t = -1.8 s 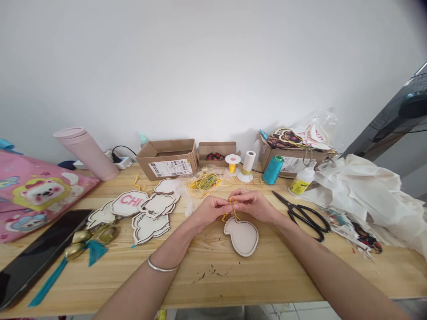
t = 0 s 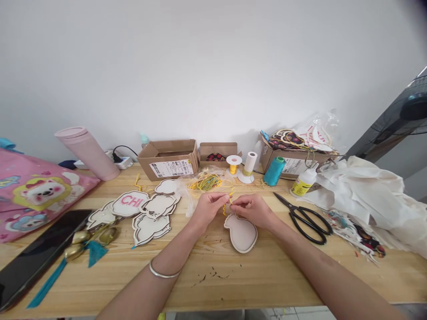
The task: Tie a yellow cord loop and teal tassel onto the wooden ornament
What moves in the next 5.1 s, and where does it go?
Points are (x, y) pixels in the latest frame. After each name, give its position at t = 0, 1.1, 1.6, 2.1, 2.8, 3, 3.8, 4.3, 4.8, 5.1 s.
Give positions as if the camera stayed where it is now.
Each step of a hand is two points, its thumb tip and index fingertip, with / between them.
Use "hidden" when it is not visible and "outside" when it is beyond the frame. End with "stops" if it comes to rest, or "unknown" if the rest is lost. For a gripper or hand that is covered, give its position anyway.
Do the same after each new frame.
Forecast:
left hand: (231, 196)/(233, 200) (235, 201)/(235, 209) (235, 202)/(237, 210) (236, 202)/(239, 208) (235, 203)/(236, 210) (236, 203)/(235, 211) (235, 203)/(239, 203) (235, 202)/(239, 204) (233, 202)/(237, 206) (233, 201)/(236, 201)
right hand: (232, 206)/(231, 209) (236, 197)/(233, 197) (234, 200)/(234, 202) stops

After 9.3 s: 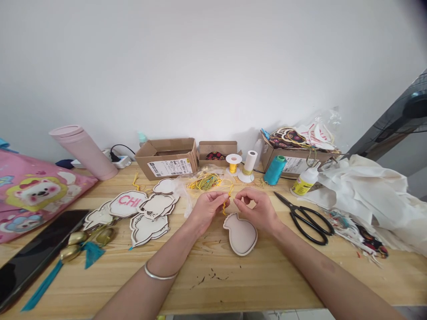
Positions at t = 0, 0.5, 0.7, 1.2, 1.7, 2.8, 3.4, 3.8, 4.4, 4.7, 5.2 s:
left hand: (230, 195)/(232, 200) (231, 197)/(234, 201) (233, 198)/(235, 204) (234, 200)/(237, 208) (233, 199)/(237, 205) (233, 202)/(234, 204) (234, 198)/(236, 203) (232, 196)/(231, 202) (232, 197)/(236, 200) (234, 201)/(238, 204) (234, 199)/(237, 205)
right hand: (237, 199)/(236, 203) (236, 197)/(233, 196) (236, 196)/(233, 195) (235, 198)/(235, 203) (236, 196)/(235, 199) (234, 199)/(236, 204) (231, 201)/(234, 205) (229, 208)/(231, 214) (234, 200)/(230, 197) (236, 199)/(232, 199) (236, 198)/(235, 203)

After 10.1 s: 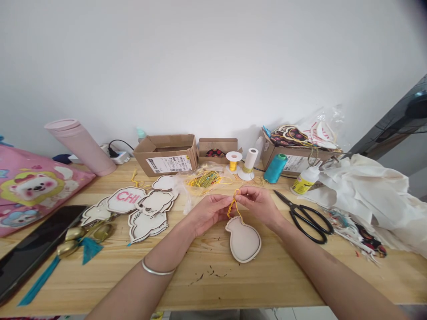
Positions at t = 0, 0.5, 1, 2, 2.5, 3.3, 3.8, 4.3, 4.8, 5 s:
yellow cord loop: (234, 203) (232, 204) (228, 198) (238, 203) (232, 194) (233, 194) (232, 194) (232, 194) (235, 199) (235, 199)
pouch-shaped wooden ornament: (244, 240) (243, 240) (238, 233) (238, 235) (239, 234) stops
left hand: (233, 199)/(237, 205) (234, 201)/(237, 203) (230, 195)/(231, 197) (237, 204)/(239, 205) (231, 195)/(232, 195) (230, 195)/(233, 194) (232, 197)/(234, 193) (230, 196)/(231, 196) (234, 201)/(238, 202) (233, 200)/(238, 202)
right hand: (235, 197)/(235, 200) (233, 198)/(234, 201) (226, 206)/(225, 199) (238, 197)/(236, 199) (235, 197)/(232, 199) (237, 197)/(234, 200) stops

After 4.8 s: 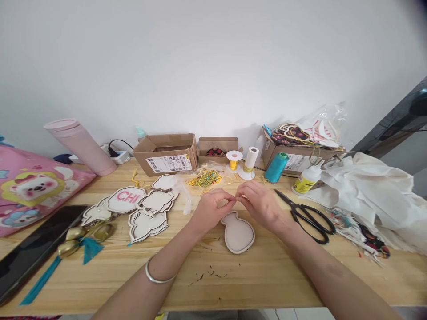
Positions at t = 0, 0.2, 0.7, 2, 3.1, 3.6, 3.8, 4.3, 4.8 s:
yellow cord loop: (236, 199) (236, 198) (235, 199) (231, 194) (221, 187) (224, 188) (226, 189) (216, 187) (223, 182)
left hand: (234, 201)/(238, 202) (233, 200)/(238, 202) (234, 201)/(237, 206) (228, 195)/(230, 198) (220, 188)/(222, 188) (219, 188)/(224, 190) (219, 189)/(224, 190) (213, 184)/(214, 184) (218, 184)/(217, 184)
right hand: (238, 197)/(237, 200) (238, 195)/(237, 199) (237, 197)/(236, 201) (235, 194)/(232, 196) (219, 184)/(218, 187) (218, 184)/(222, 187) (220, 185)/(223, 187) (214, 186)/(215, 188) (227, 181)/(226, 184)

